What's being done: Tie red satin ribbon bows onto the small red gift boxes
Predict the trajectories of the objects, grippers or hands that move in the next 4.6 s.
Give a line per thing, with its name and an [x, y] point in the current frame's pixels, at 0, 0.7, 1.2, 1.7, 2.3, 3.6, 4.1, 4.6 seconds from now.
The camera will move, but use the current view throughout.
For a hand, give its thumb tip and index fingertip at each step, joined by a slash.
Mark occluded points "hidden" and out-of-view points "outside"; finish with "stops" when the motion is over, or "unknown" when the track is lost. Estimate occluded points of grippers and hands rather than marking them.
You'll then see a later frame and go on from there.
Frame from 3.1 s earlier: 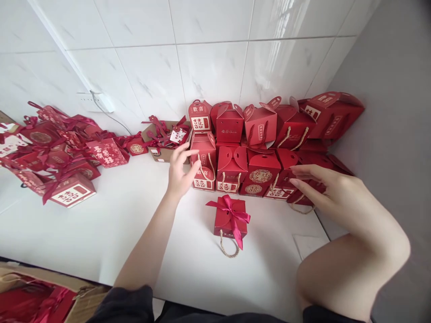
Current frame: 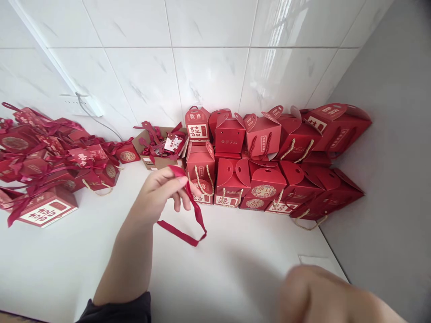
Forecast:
red satin ribbon: [198, 215] [221, 213] [235, 187] [267, 190] [261, 188] [209, 187] [212, 193] [235, 192]
left hand: [188, 178]/[185, 189] [221, 210]/[228, 212] [217, 199]/[217, 205] [227, 224]/[218, 227] [221, 219]/[224, 226] [213, 186]/[223, 181] [207, 175]/[219, 176] [225, 203]/[227, 215]

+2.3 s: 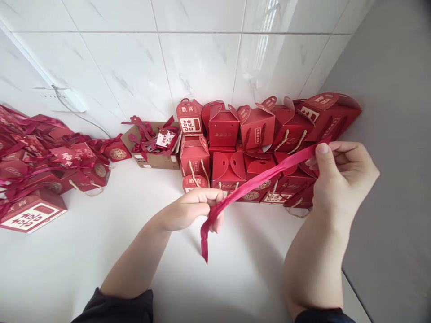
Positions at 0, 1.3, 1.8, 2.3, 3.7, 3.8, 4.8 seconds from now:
red satin ribbon: [256, 181] [203, 182] [206, 189] [230, 186] [224, 191] [242, 199] [217, 220]
left hand: [217, 214]/[219, 221] [207, 181]/[218, 176] [200, 170]/[213, 171] [220, 198]/[222, 209] [215, 205]/[215, 212] [219, 202]/[221, 209] [202, 184]/[210, 199]
right hand: [318, 146]/[323, 147] [216, 186]/[218, 199] [213, 217]/[210, 227] [240, 185]/[227, 187] [228, 198]/[213, 214] [233, 177]/[218, 196] [243, 201]/[231, 182]

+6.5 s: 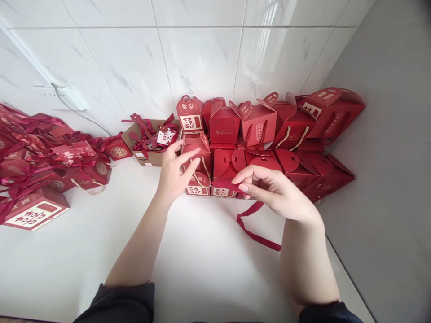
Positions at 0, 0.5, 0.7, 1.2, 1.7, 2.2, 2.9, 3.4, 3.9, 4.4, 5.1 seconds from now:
small red gift box with rounded flaps and rope handle: [196, 153] [180, 138] [186, 174] [199, 227] [195, 221] [202, 219] [204, 219] [207, 222] [208, 225] [199, 224] [200, 224]
red satin ribbon: [242, 220] [248, 217] [249, 220] [259, 231] [237, 216] [248, 223] [248, 223] [239, 225] [231, 227] [224, 225] [193, 206]
red gift box with petal flaps and gold cord: [228, 170] [228, 170] [228, 170] [229, 188] [228, 173] stops
left hand: [199, 162]/[198, 153] [166, 148]/[151, 127] [178, 177]/[166, 148] [186, 239]/[178, 207] [186, 234]/[176, 209] [195, 237]/[191, 213] [196, 238]/[192, 214] [206, 226]/[205, 219] [199, 215]/[202, 214] [186, 211]/[185, 204] [177, 204]/[177, 211]
right hand: [243, 188]/[236, 186] [249, 182]/[241, 186] [260, 188]/[250, 190] [247, 227]/[242, 233] [229, 190]/[222, 188] [239, 215]/[240, 226] [237, 214]/[236, 223] unknown

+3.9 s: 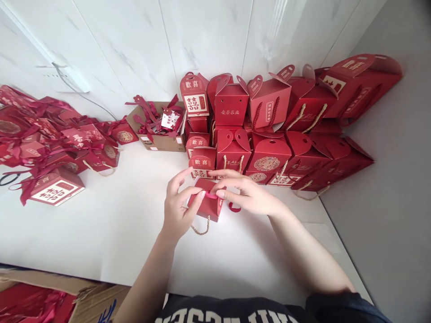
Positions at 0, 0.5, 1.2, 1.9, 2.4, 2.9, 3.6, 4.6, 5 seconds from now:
small red gift box with rounded flaps and rope handle: [209, 201] [204, 201] [204, 201] [207, 202] [211, 202] [212, 201] [212, 202] [204, 207] [201, 204]
red satin ribbon: [232, 205] [226, 204] [196, 187] [230, 207] [237, 211] [224, 197] [222, 196] [219, 179] [217, 147]
left hand: [201, 194]/[205, 194] [189, 191]/[188, 185] [180, 185]/[181, 191] [199, 193]/[195, 196] [205, 197]/[192, 206] [203, 195]/[191, 206] [195, 193]/[183, 203] [198, 165]/[204, 155] [210, 142]/[212, 136]
right hand: [219, 192]/[213, 197] [208, 187]/[205, 197] [209, 186]/[203, 189] [229, 193]/[223, 202] [221, 197]/[232, 202] [222, 196]/[233, 203] [225, 195]/[235, 201] [229, 156]/[238, 157] [222, 154]/[225, 154]

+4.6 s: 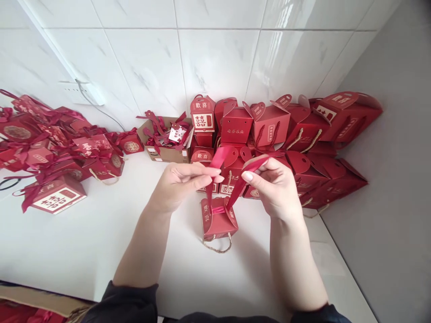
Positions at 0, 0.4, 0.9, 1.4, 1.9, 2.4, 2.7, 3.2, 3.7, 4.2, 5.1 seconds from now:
red satin ribbon: [232, 193] [232, 165] [231, 165] [240, 183] [246, 186] [244, 183] [225, 183] [223, 185] [213, 211] [220, 199] [217, 205]
left hand: [214, 179]/[218, 171] [228, 160]/[229, 154] [234, 161]/[226, 152] [242, 187]/[238, 166] [228, 234]/[231, 204] [219, 227]/[221, 219] [222, 229]/[225, 224] [225, 224]/[226, 222] [225, 225]/[225, 224] unknown
right hand: [243, 173]/[249, 174] [236, 170]/[239, 171] [246, 164]/[245, 159] [250, 171]/[252, 177] [264, 167]/[266, 175] [264, 161]/[264, 168] [228, 158]/[232, 167] [230, 150]/[228, 153] [233, 202]/[237, 213] [229, 197]/[222, 189] [224, 214]/[225, 211]

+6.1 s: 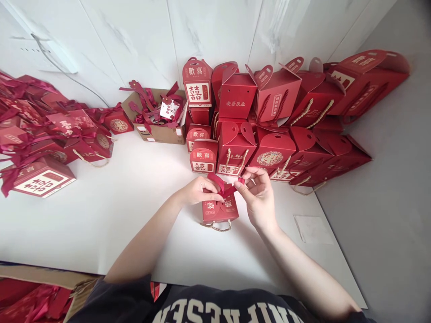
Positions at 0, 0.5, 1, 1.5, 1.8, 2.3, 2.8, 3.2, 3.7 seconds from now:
small red gift box with rounded flaps and rope handle: [220, 206] [208, 209] [216, 206] [213, 211] stops
red satin ribbon: [224, 188] [222, 187] [211, 203] [199, 211] [199, 209] [215, 196] stops
left hand: [224, 201]/[223, 203] [217, 196]/[203, 197] [219, 198]/[216, 202] [214, 194]/[220, 195] [213, 197]/[224, 192] [217, 200]/[214, 206] [215, 206]/[216, 208] [216, 206]/[216, 208] [215, 202]/[217, 210]
right hand: [237, 184]/[247, 172] [209, 204]/[198, 201] [173, 231]/[171, 234] [215, 198]/[212, 203] [210, 197]/[209, 203] [222, 193]/[217, 185] [227, 199]/[229, 199] [222, 188]/[228, 196] [223, 198]/[226, 198]

